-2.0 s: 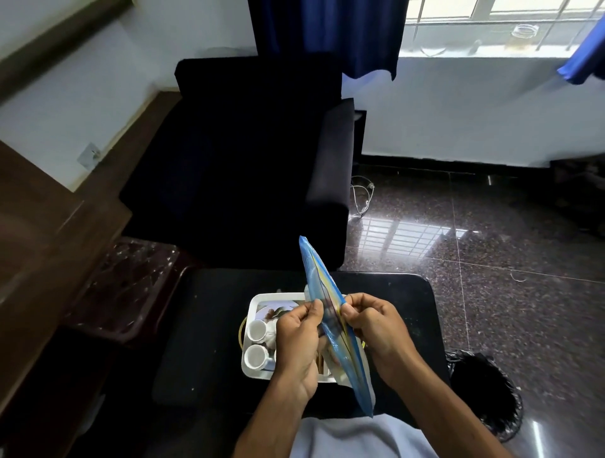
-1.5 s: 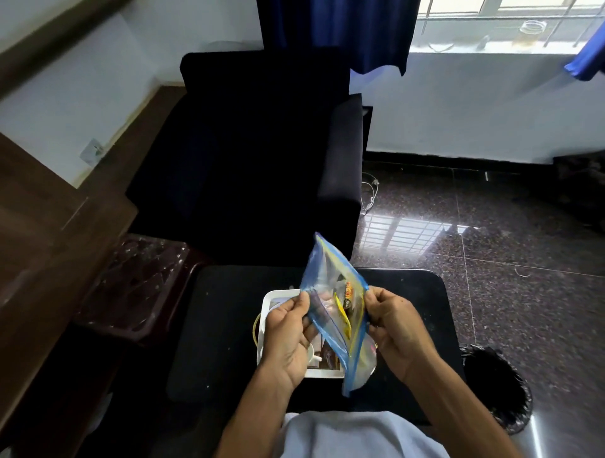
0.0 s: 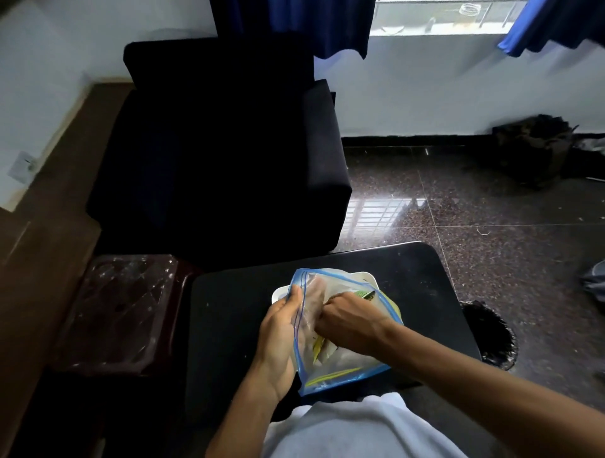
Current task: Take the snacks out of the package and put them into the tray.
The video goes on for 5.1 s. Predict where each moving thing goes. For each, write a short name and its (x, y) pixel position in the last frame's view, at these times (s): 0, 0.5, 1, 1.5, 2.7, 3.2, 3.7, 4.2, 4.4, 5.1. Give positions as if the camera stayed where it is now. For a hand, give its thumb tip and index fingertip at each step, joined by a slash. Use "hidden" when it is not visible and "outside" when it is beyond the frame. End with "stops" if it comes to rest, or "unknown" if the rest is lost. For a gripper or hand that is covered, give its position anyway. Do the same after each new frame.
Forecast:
clear zip bag with blue seal: (342, 340) (337, 311) (358, 302) (388, 304) (386, 318) (365, 316) (353, 296) (381, 300) (394, 309) (376, 314)
yellow Zoff soya chunks packet: (319, 348) (407, 241) (444, 282) (434, 296) (435, 309) stops
green snack packet: (363, 296) hidden hidden hidden hidden hidden (428, 243) (422, 302) (414, 317) (413, 327)
maroon Haldiram's mixture packet: hidden (334, 321) hidden hidden (365, 331) (350, 332) (354, 312) (403, 301) (418, 308) (397, 317)
left hand: (300, 288)/(325, 288) (304, 282)/(330, 280) (325, 294)/(336, 279) (360, 300)/(362, 286) (343, 288)/(357, 291) (320, 288)/(339, 284) (318, 289)/(326, 279) (351, 302)/(356, 284) (366, 313)/(369, 293) (349, 315)/(346, 300)
right hand: (330, 315)/(331, 324) (452, 232)/(433, 224) (454, 276)/(454, 285) (442, 312)/(440, 307) (359, 296)/(345, 290) (347, 302)/(339, 291) (470, 235)/(455, 227) (438, 291)/(443, 291) (426, 305)/(431, 307) (446, 308)/(443, 291)

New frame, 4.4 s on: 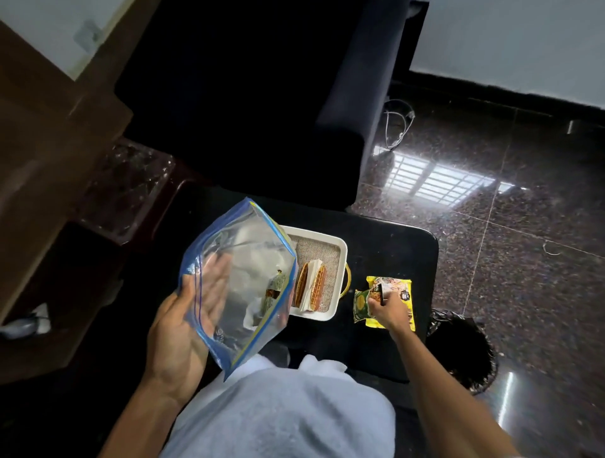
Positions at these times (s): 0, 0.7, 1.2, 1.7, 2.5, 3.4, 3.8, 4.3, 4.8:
clear zip bag with blue seal: (241, 285) (240, 281) (241, 271) (203, 275) (181, 258) (230, 296) (232, 302) (257, 313) (227, 295)
maroon Haldiram's mixture packet: (272, 296) (264, 294) (249, 277) (240, 270) (222, 254) (402, 267) (393, 276) stops
left hand: (193, 275)/(223, 258) (193, 271)/(218, 256) (205, 245)/(231, 238) (174, 230)/(202, 241) (159, 223)/(187, 225) (182, 282)/(213, 263) (189, 290)/(220, 272) (226, 274)/(252, 272) (182, 301)/(202, 289)
right hand: (369, 298)/(378, 302) (380, 310)/(395, 293) (238, 261)/(222, 255) (246, 264)/(242, 260) (212, 263)/(185, 225) (394, 271)/(401, 277) (392, 288)/(392, 289) (323, 309)/(329, 234) (260, 263)/(286, 235)

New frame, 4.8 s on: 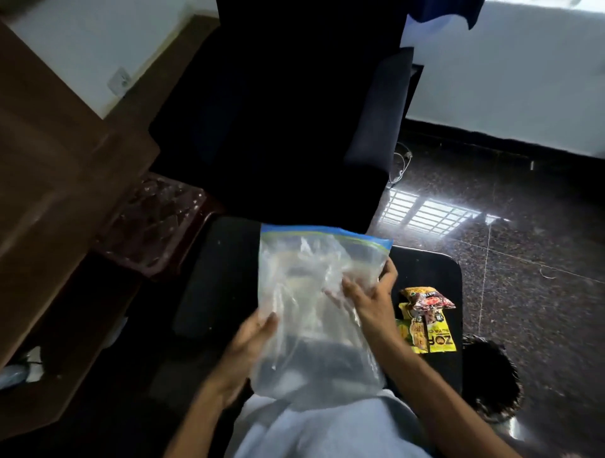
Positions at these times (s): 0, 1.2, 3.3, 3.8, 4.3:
clear zip bag with blue seal: (320, 312) (434, 339) hidden (485, 374) (485, 374)
left hand: (280, 318)/(290, 307) (426, 335)/(419, 317) (495, 348)/(496, 332) (445, 312)/(438, 291) (431, 306)/(429, 292)
right hand: (345, 281)/(367, 255) (443, 350)/(442, 313) unknown

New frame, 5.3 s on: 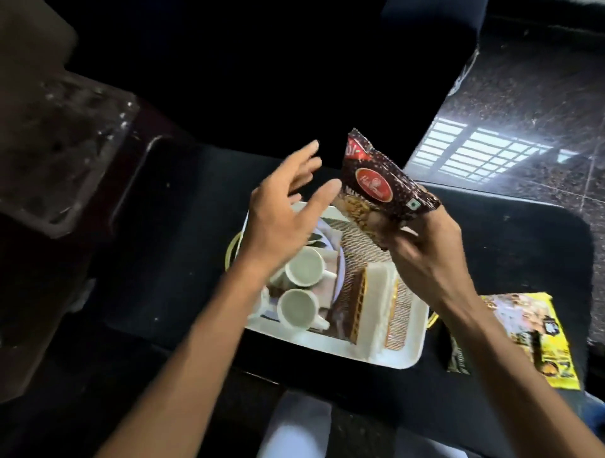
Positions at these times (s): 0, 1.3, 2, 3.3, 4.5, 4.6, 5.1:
yellow Zoff soya chunks packet: (534, 335) (534, 335) (534, 335) (534, 335) (534, 335) (534, 335) (515, 336)
green snack packet: (501, 353) (501, 353) (499, 356) (356, 203) (325, 210) stops
maroon Haldiram's mixture packet: (380, 192) (271, 204) stops
left hand: (333, 185)/(316, 146) (351, 251)/(358, 241) (466, 336)/(479, 316) (344, 205)/(333, 188) (448, 259)/(449, 246) (481, 287)/(480, 272) (519, 341)/(512, 324)
right hand: (370, 217)/(374, 187) (398, 264)/(409, 253) (498, 359)/(525, 334) (350, 206)/(366, 188) (485, 290)/(501, 278) (510, 309)/(525, 298) (534, 351)/(559, 332)

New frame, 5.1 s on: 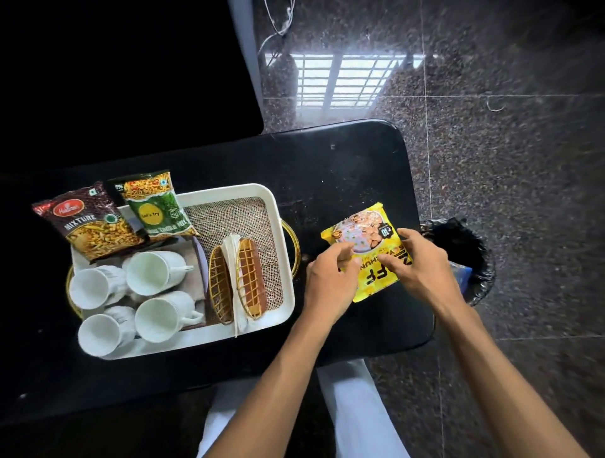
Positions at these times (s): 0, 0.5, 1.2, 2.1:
yellow Zoff soya chunks packet: (367, 250) (357, 226) (220, 173) (223, 190)
left hand: (356, 258)/(354, 244) (337, 218)/(343, 172) (193, 189)/(194, 184) (189, 208)/(175, 191)
right hand: (378, 258)/(396, 232) (354, 216)/(344, 205) (238, 194)/(262, 164) (242, 193)/(260, 173)

